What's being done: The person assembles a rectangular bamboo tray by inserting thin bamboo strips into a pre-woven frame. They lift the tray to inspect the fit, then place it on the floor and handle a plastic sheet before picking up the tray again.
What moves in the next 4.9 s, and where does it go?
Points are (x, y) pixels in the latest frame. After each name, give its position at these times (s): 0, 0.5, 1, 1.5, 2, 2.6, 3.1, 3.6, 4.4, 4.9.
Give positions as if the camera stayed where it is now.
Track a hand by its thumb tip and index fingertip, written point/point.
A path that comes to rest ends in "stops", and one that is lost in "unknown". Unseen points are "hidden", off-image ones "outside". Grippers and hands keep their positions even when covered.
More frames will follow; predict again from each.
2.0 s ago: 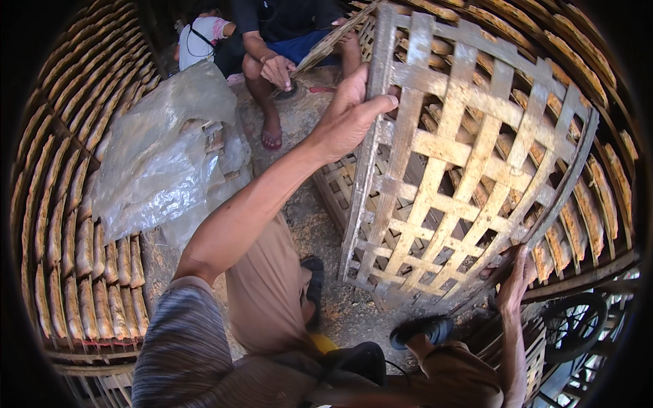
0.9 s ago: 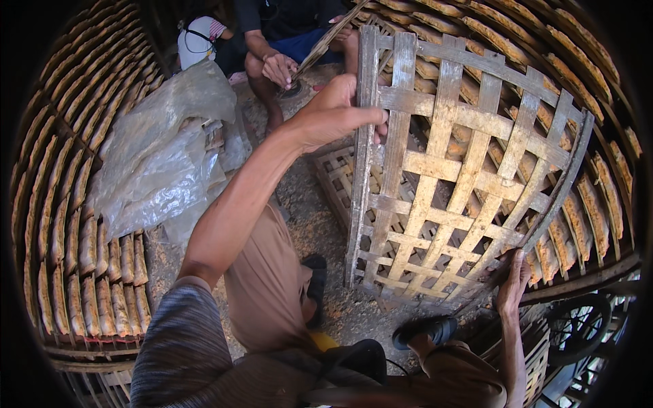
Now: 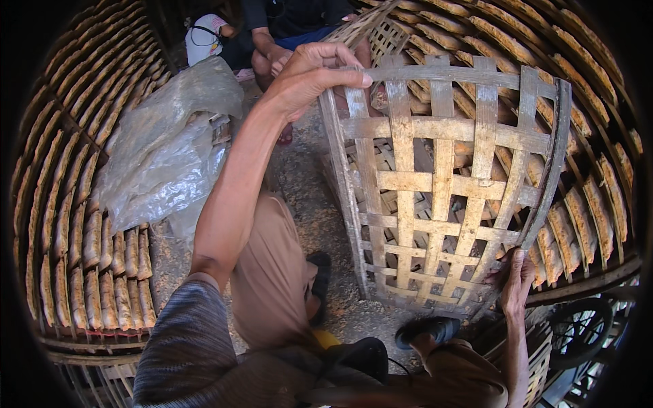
woven rectangular bamboo tray: (444, 192) (444, 206) (456, 202) (460, 202) (465, 197) (466, 199) (463, 206) (458, 226) (467, 222) (456, 232)
left hand: (367, 78)/(366, 72) (349, 59)/(364, 74) (391, 113)/(384, 108) (393, 125)/(392, 118) (398, 149)/(397, 135) (397, 152)/(400, 136) (412, 128)/(414, 121) (413, 183)/(429, 155) (391, 214)/(399, 188) (376, 226)/(384, 200)
right hand: (521, 250)/(505, 262) (525, 251)/(511, 267) (531, 251)/(515, 267) (533, 250)/(518, 268) (536, 251)/(520, 267) (537, 250)/(519, 259) (535, 247)/(520, 252) (537, 245)/(527, 240) (541, 250)/(534, 245) (539, 249)/(527, 245)

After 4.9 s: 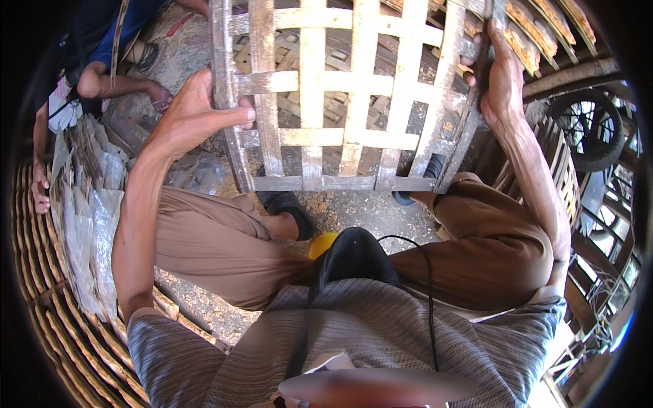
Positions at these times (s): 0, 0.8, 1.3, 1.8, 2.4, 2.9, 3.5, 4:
woven rectangular bamboo tray: (357, 53) (315, 46) (280, 47) (293, 90) outside outside outside outside
left hand: (252, 116)/(247, 82) (212, 151)/(214, 128) (211, 204)/(212, 181) (168, 101)/(178, 74) (153, 11)/(174, 7) (172, 31)/(159, 8) (166, 47)/(155, 6) (174, 45)/(172, 19)
right hand: (495, 29)/(476, 30) (455, 14)/(434, 22) (422, 11)/(400, 34) (395, 46)/(383, 50) (493, 4)/(474, 33) outside/(507, 23) outside/(470, 5) outside

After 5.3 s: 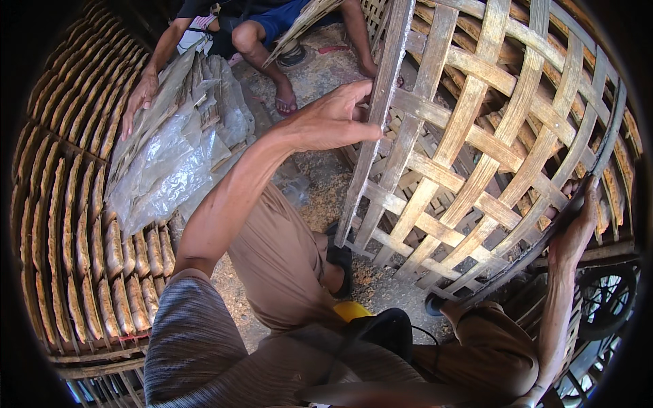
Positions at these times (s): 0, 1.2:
left hand: (386, 133)/(392, 103) (388, 140)/(394, 118)

